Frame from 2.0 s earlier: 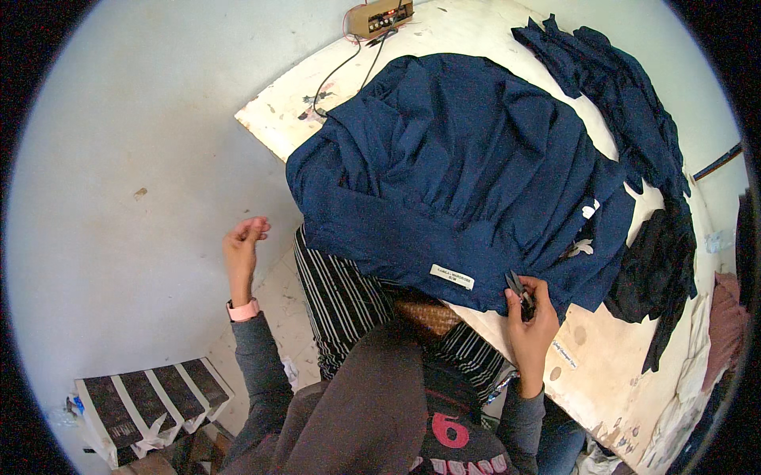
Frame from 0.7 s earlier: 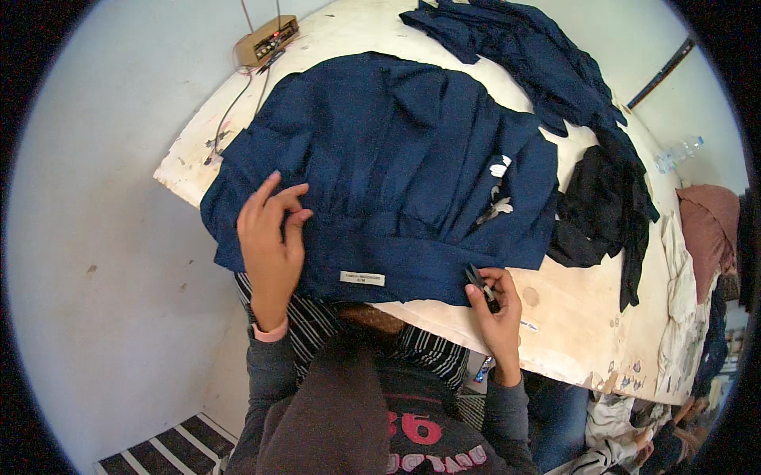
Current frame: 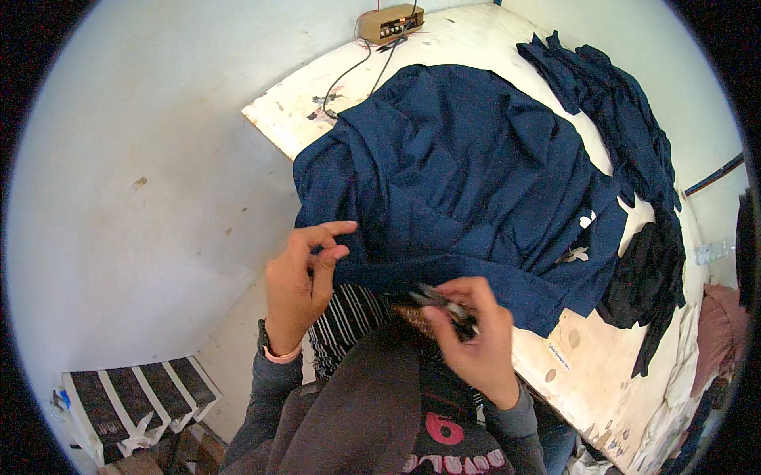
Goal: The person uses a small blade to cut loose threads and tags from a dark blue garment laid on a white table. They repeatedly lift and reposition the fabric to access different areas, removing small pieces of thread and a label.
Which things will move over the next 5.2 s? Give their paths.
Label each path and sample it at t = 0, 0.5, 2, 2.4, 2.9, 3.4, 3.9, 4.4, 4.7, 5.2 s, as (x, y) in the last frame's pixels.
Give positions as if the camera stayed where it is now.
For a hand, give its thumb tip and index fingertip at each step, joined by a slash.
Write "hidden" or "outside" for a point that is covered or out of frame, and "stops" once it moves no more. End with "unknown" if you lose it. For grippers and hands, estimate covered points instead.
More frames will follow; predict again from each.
dark blue shirt with white print: (452, 196) (453, 193) (493, 208) (496, 211) (497, 211) (497, 204) (507, 204) (501, 204) (507, 206) (498, 205)
black thread snips: (446, 308) (387, 292) (547, 360) (520, 388) (527, 367) (493, 376) (524, 334) (538, 357) stops
left hand: (331, 241)/(328, 242) (347, 252)/(352, 257) (454, 342)/(469, 327) (486, 305)/(477, 326) (492, 307)/(495, 327) (506, 322)/(503, 323) (514, 340)/(508, 332) (500, 339)/(504, 320) (506, 321)/(507, 312) (480, 327)/(488, 320)
right hand: (427, 311)/(445, 291) (374, 290)/(394, 266) (529, 337)/(538, 325) (507, 371)/(515, 355) (510, 367)/(534, 351) (491, 378)/(503, 354) (538, 350)/(538, 328) (532, 353)/(547, 327) (502, 365)/(500, 355) (521, 333)/(535, 326)

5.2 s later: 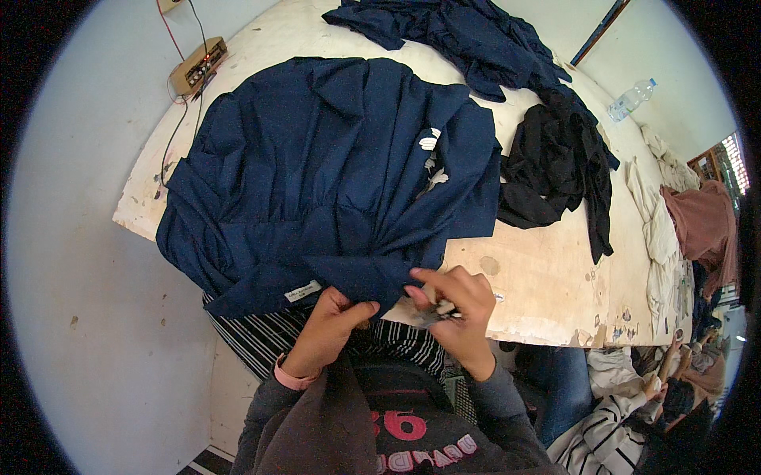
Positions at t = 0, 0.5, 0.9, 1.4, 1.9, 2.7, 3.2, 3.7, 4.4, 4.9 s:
dark blue shirt with white print: (328, 182) (323, 179) (320, 178) (319, 178) (315, 179) (306, 180) (300, 183) (302, 184) stops
black thread snips: (438, 313) (422, 275) (407, 272) (406, 280) (406, 310) (429, 343) (398, 262) (395, 268) (388, 346) (414, 262)
left hand: (373, 305)/(379, 293) (365, 299)/(372, 287) (364, 296)/(371, 287) (357, 291)/(365, 278) (355, 307)/(359, 282) (354, 236)/(353, 228) (346, 232)/(347, 223) (346, 233)/(350, 222) (303, 216)/(308, 200) (333, 246)/(338, 227)
right hand: (410, 293)/(418, 280) (419, 282)/(426, 259) (409, 281)/(412, 264) (407, 289)/(410, 270) (401, 292)/(398, 273) (398, 329)/(406, 314) (399, 272)/(400, 249) (388, 274)/(393, 255) (389, 351)/(370, 327) (389, 260)/(401, 219)

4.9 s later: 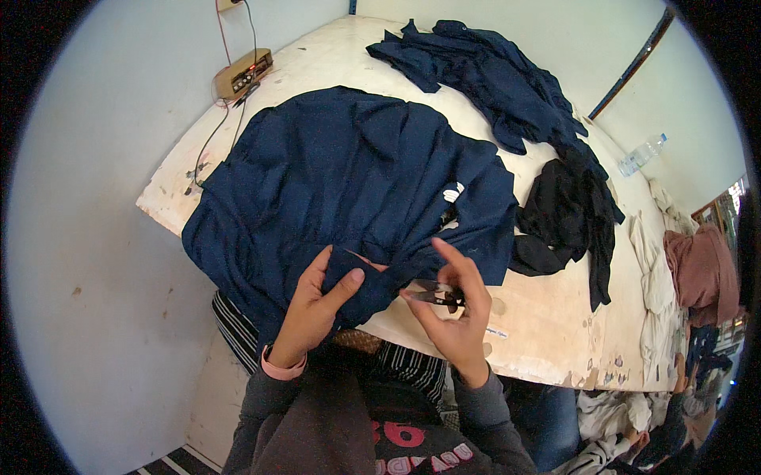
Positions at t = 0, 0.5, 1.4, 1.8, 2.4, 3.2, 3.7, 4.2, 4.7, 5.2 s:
black thread snips: (435, 294) (489, 293) (427, 288) (415, 292) (430, 386) (451, 307) (457, 302) (421, 307) (427, 301) (417, 306)
left hand: (365, 272)/(369, 255) (388, 295)/(387, 276) (384, 292)/(380, 256) (390, 300)/(380, 254) (377, 321)/(372, 304) (382, 324)/(381, 310) (379, 291)/(373, 282) (377, 291)/(371, 284) (376, 287)/(375, 277) (376, 295)/(376, 286)
right hand: (413, 291)/(429, 256) (460, 276)/(464, 268) (420, 298)/(429, 280) (416, 300)/(423, 281) (419, 383)/(407, 362) (433, 310)/(447, 290) (431, 305)/(442, 287) (400, 308)/(405, 297) (407, 302)/(415, 293) (399, 308)/(408, 300)

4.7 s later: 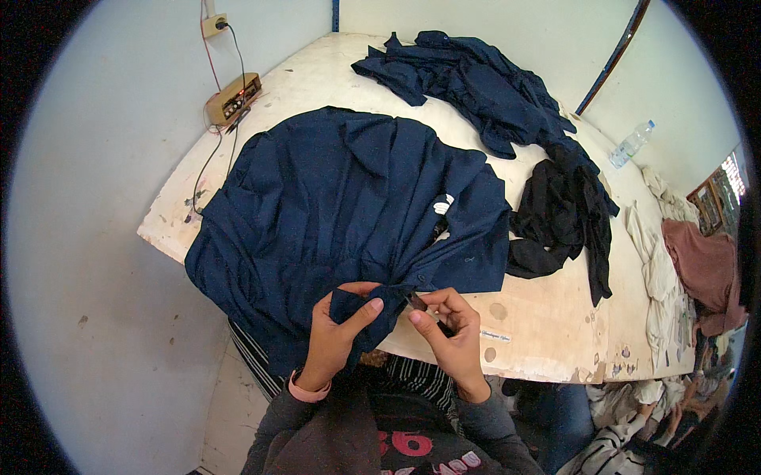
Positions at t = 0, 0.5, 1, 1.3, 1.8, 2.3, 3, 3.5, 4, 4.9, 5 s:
dark blue shirt with white print: (345, 227) (344, 228) (345, 227) (345, 228) (351, 229) (357, 247) (357, 247) (363, 241) (362, 239) (368, 234) (351, 240)
black thread snips: (428, 312) (418, 317) (416, 324) (433, 325) (450, 337) (517, 322) (429, 249) (410, 255) (410, 287) (417, 121) (417, 108)
left hand: (377, 302)/(376, 293) (378, 309)/(377, 301) (371, 321)/(376, 315) (380, 339)/(385, 330) (406, 391)/(421, 370) (326, 328)/(322, 315) (363, 299)/(359, 288) (384, 288)/(380, 280) (383, 287)/(381, 278) (406, 305)/(404, 282) (380, 310)/(369, 273)
right hand: (409, 315)/(416, 305) (401, 320)/(409, 312) (400, 325)/(406, 317) (405, 325)/(412, 307) (422, 351)/(430, 318) (484, 320)/(505, 315) (406, 252)/(403, 246) (400, 263)/(404, 254) (404, 291)/(414, 284) (418, 144)/(428, 140) (390, 112)/(394, 111)

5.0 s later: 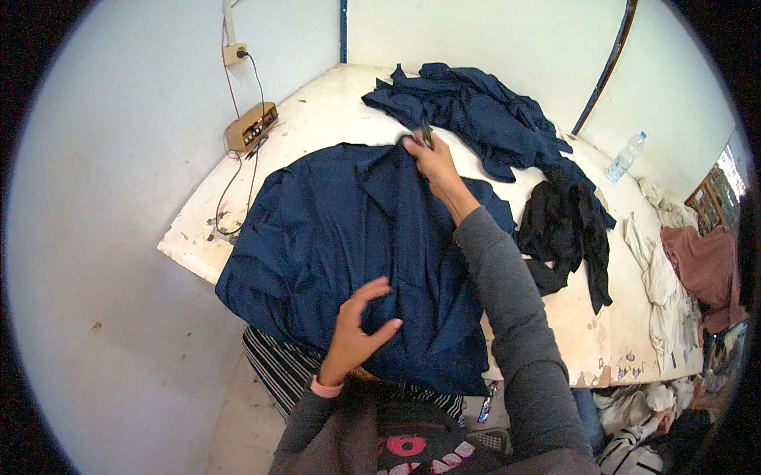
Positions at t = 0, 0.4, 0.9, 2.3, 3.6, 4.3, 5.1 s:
dark blue shirt with white print: (367, 261) (374, 275) (394, 269) (387, 262) (385, 269) stops
black thread snips: (427, 137) (433, 225) (517, 249) (398, 322) (396, 332) (404, 341) (404, 344)
left hand: (399, 323)/(388, 289) (242, 317)/(268, 274) (339, 360)/(339, 345) (356, 331)/(337, 297) (362, 341)/(345, 316) (365, 349)/(362, 341) (368, 358)/(369, 348)
right hand: (403, 141)/(405, 140) (408, 238)/(398, 224) (506, 258)/(504, 237) (382, 322)/(390, 311) (381, 331)/(387, 324) (391, 343)/(397, 333) (390, 343)/(396, 335)

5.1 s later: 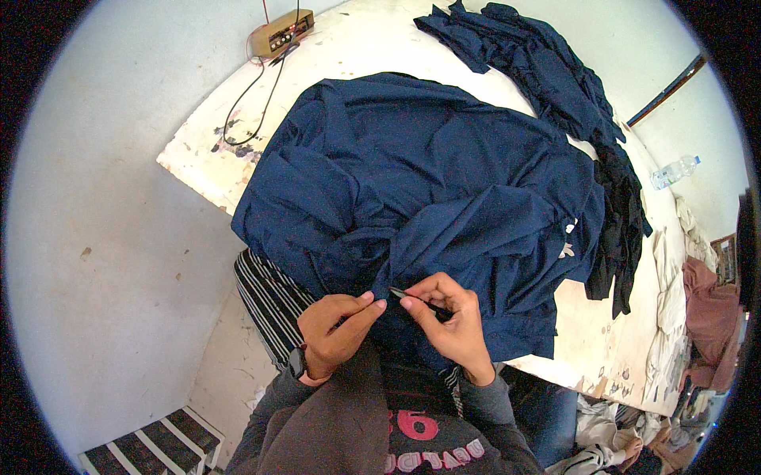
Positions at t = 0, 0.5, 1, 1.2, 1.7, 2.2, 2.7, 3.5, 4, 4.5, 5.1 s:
black thread snips: (419, 303) (489, 245) (459, 267) (468, 265) (464, 279) (429, 308) (414, 293) (515, 285) (468, 279) (448, 300) (465, 298)
left hand: (374, 311)/(378, 302) (374, 327)/(390, 312) (403, 364)/(403, 359) (354, 296)/(316, 267) (371, 277)/(370, 261) (382, 287)/(378, 290) (380, 289)/(390, 291) (369, 288)/(383, 280) (388, 303)/(389, 287) (373, 308)/(382, 299) (387, 318)/(389, 308)
right hand: (403, 299)/(412, 291) (463, 239)/(457, 253) (428, 266)/(430, 275) (444, 264)/(443, 272) (450, 283)/(464, 266) (397, 307)/(425, 279) (398, 296)/(418, 294) (482, 269)/(484, 268) (432, 275)/(426, 276) (424, 302)/(441, 279) (438, 290)/(450, 278)

